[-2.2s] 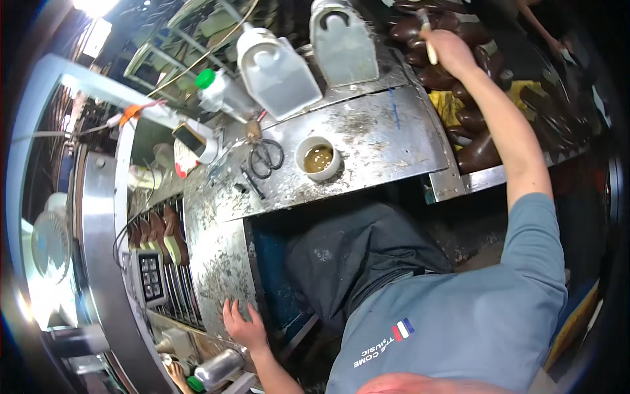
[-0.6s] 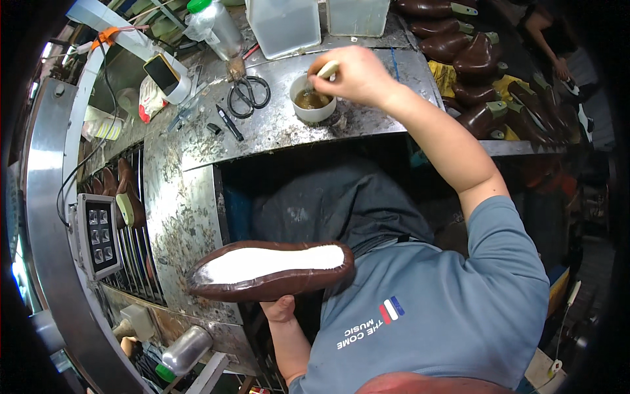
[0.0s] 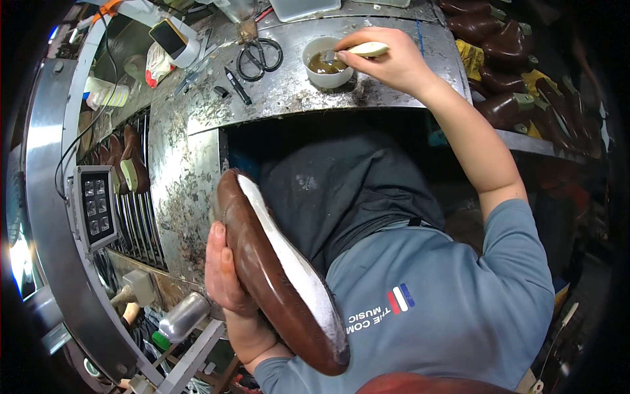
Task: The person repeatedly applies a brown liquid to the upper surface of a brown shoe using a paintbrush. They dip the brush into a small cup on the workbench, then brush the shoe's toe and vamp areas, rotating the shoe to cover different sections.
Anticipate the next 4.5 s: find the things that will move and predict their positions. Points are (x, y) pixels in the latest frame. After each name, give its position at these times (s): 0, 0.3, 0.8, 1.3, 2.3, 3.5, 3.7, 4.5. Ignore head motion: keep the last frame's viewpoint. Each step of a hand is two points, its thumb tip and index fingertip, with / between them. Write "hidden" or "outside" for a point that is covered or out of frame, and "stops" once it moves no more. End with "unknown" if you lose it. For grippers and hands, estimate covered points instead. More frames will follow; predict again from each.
wooden-handled paintbrush: (354, 52) (347, 120) (331, 140) (387, 207) (388, 232) (324, 198) (335, 210) (342, 51)
brown leather shoe on a last: (281, 271) (273, 261) (276, 257) (270, 254) (248, 240) (267, 252) stops
left hand: (256, 248)/(223, 243) (244, 277)/(245, 271) (260, 299)/(246, 258) (234, 249)/(223, 237) (271, 237)/(225, 204) (261, 288)/(276, 233) (249, 281)/(270, 231) (224, 267)/(244, 234)
right hand: (344, 58)/(341, 47) (340, 137)/(323, 118) (304, 184)/(287, 160) (361, 240)/(347, 223) (353, 274)/(328, 240) (293, 218)/(282, 211) (307, 234)/(297, 228) (336, 56)/(336, 47)

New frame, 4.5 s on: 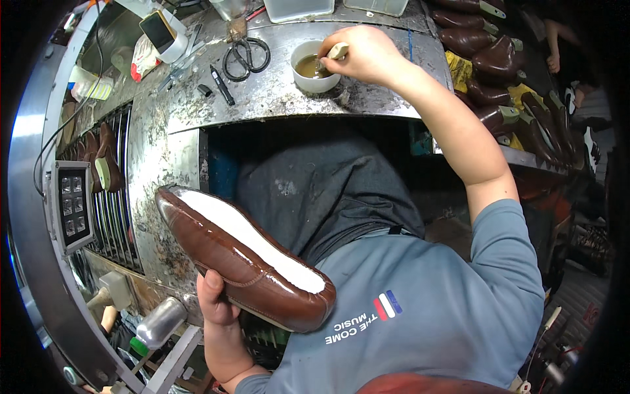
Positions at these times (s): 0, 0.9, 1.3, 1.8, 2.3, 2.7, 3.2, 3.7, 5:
wooden-handled paintbrush: (332, 56) (334, 204) (369, 234) (398, 262) (369, 242) (248, 222) (249, 221) (294, 158) (366, 102)
brown leather shoe on a last: (246, 258) (245, 254) (244, 252) (260, 259) (256, 290) (261, 309) (282, 288) (265, 269) (116, 155)
left hand: (202, 274)/(222, 240) (199, 275)/(220, 237) (194, 270)/(221, 234) (208, 251)/(240, 218) (267, 227)/(302, 203) (312, 232)/(348, 225) (270, 204)/(314, 190) (257, 208)/(308, 189) (116, 156)/(101, 160)
right hand: (325, 61)/(326, 52) (303, 240)/(292, 225) (322, 268)/(320, 259) (359, 273)/(351, 260) (333, 284)/(320, 267) (284, 278)/(272, 261) (267, 272)/(251, 252) (292, 225)/(265, 193) (370, 102)/(366, 98)

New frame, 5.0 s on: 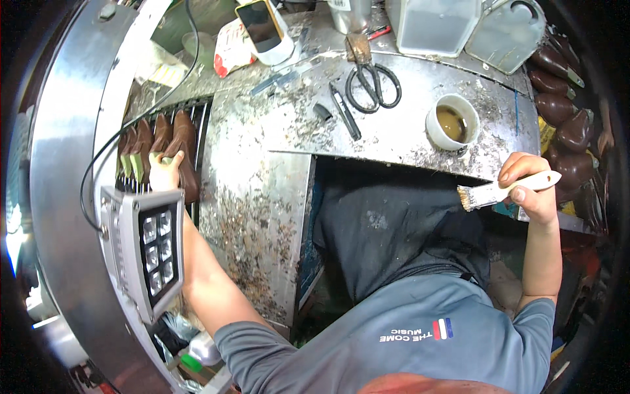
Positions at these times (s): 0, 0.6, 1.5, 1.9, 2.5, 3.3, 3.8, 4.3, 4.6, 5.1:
wooden-handled paintbrush: (507, 189) (565, 176) (560, 63) hidden (524, 138) (471, 118) (500, 185) (492, 276) (490, 288) (512, 327)
brown leather shoe on a last: (183, 153) (181, 152) (187, 174) stops
brown leather shoe on a last: hidden hidden (539, 56) (596, 180) (396, 298) (367, 318) (397, 336) (408, 336) (403, 336) (389, 325)
left hand: (182, 153)/(162, 152) (189, 184)/(168, 181) (314, 288)/(295, 279) (421, 276)/(412, 233) (390, 335)/(411, 279) (405, 323)/(383, 280) (374, 322)/(382, 344) (385, 355)/(405, 358) (382, 352)/(399, 354) (360, 315)/(371, 322)
right hand: (515, 196)/(503, 182) (556, 172)/(560, 156) (557, 66)/(558, 52) unknown

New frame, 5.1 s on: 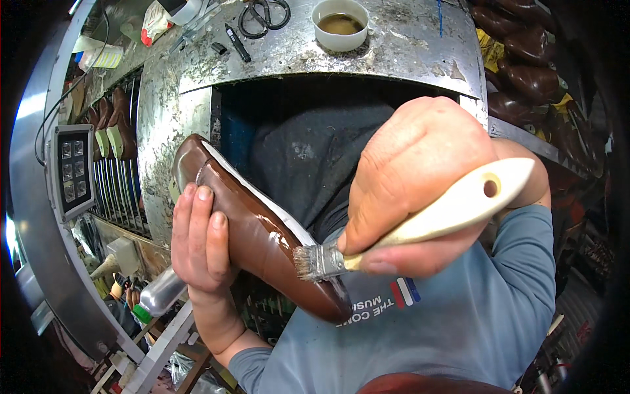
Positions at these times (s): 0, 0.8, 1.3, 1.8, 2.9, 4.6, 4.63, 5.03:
wooden-handled paintbrush: (418, 225) (422, 248) (406, 220) (363, 187) (367, 8) (419, 229) (420, 228) (393, 205)
brown leather shoe on a last: (258, 229) (243, 232) (182, 273) (164, 268) (262, 224) (266, 218) (265, 218) (258, 243)
left hand: (229, 218)/(215, 212) (256, 211)/(221, 181) (316, 264)/(285, 196) (288, 278)/(266, 199) (206, 234)/(240, 201) (218, 205)/(252, 171) (223, 202)/(259, 168) (288, 192)/(338, 172)
right hand: (365, 257)/(355, 237) (368, 287)/(340, 256) (334, 258)/(283, 222) (312, 210)/(288, 198) (356, 15)/(353, 3) (350, 270)/(336, 252) (352, 269)/(337, 251) (344, 257)/(318, 231)

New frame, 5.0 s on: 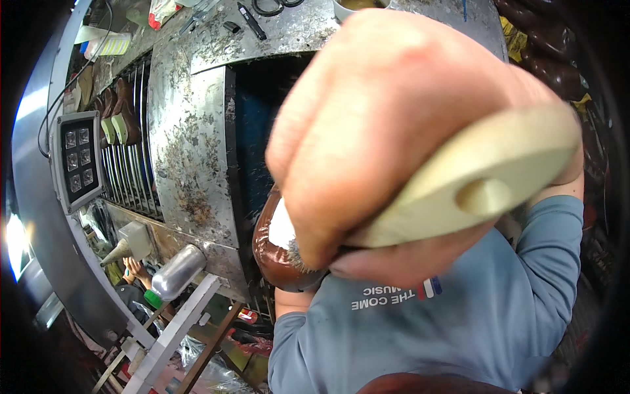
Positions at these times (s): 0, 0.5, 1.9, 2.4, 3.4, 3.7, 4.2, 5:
wooden-handled paintbrush: (433, 197) (257, 157) (406, 36) (411, 22) (574, 92) hidden (492, 64) outside
brown leather shoe on a last: (283, 241) (329, 240) (130, 121) (140, 105) (133, 100) stops
brown leather shoe on a last: (553, 76) (553, 76) (553, 76) (553, 76) (569, 82) hidden (418, 169) (281, 189)
left hand: (309, 174)/(363, 154) (345, 171)/(402, 185) (130, 118)/(120, 123) (129, 110)/(123, 121) (264, 143)/(254, 125) (288, 140)/(276, 118) (345, 234)/(380, 136) (293, 231)/(275, 169)
right hand: (377, 253)/(349, 222) (273, 217)/(254, 190) (417, 42)/(400, 32) (424, 21)/(410, 19) (561, 81)/(574, 81) unknown

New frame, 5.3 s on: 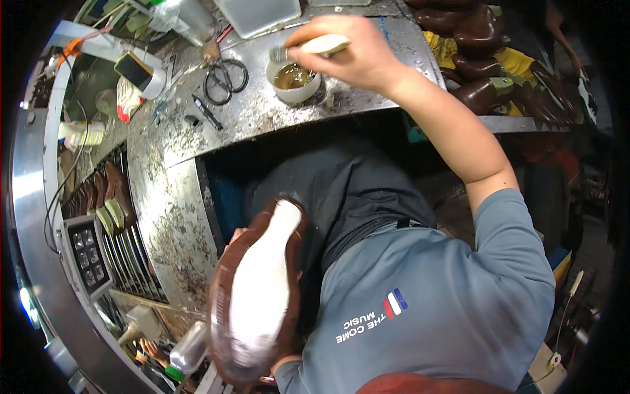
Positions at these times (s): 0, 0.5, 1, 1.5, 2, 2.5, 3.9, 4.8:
wooden-handled paintbrush: (310, 47) (328, 146) (320, 171) (382, 233) (385, 248) (354, 256) (342, 241) (314, 45)
brown leather shoe on a last: (258, 288) (274, 276) (271, 275) (264, 270) (256, 263) (246, 254) (257, 267) (262, 268)
left hand: (291, 241)/(275, 213) (257, 303)/(250, 296) (266, 316)/(241, 278) (236, 262)/(215, 255) (241, 247)/(196, 229) (291, 270)/(259, 241) (244, 300)/(260, 247) (219, 288)/(238, 253)
right hand: (294, 58)/(293, 44) (320, 171)/(302, 150) (287, 210)/(285, 203) (346, 268)/(338, 250) (344, 290)/(327, 270) (316, 287)/(292, 262) (316, 265)/(310, 257) (296, 55)/(295, 42)

